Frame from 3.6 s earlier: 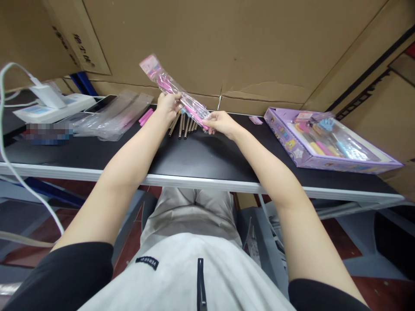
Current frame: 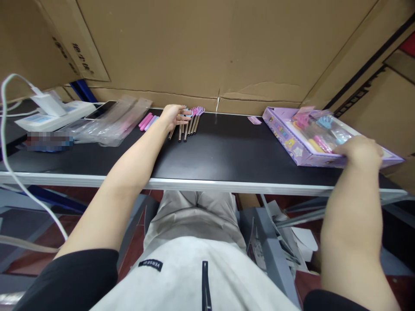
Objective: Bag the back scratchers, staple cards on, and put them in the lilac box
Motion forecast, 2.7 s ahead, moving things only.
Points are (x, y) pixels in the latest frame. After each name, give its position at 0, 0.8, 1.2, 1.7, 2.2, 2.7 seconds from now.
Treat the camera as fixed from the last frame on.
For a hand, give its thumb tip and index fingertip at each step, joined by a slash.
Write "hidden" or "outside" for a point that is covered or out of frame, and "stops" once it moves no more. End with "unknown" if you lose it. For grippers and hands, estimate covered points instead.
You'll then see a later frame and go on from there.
pink back scratcher in clear bag: (326, 135) (315, 135) stops
blue-claw metal back scratcher: hidden (180, 123) (180, 124) (200, 110) (220, 107) (220, 106)
left hand: (186, 107)/(186, 106) (180, 120)/(177, 119) (182, 125)/(179, 121) (197, 115)/(195, 116) (179, 111)/(173, 105) (169, 123)/(161, 116)
right hand: (326, 147)/(344, 136) (240, 106)/(246, 101) (215, 126)/(216, 126) (205, 116)/(207, 116) (211, 101)/(216, 108) (213, 102)/(217, 108)

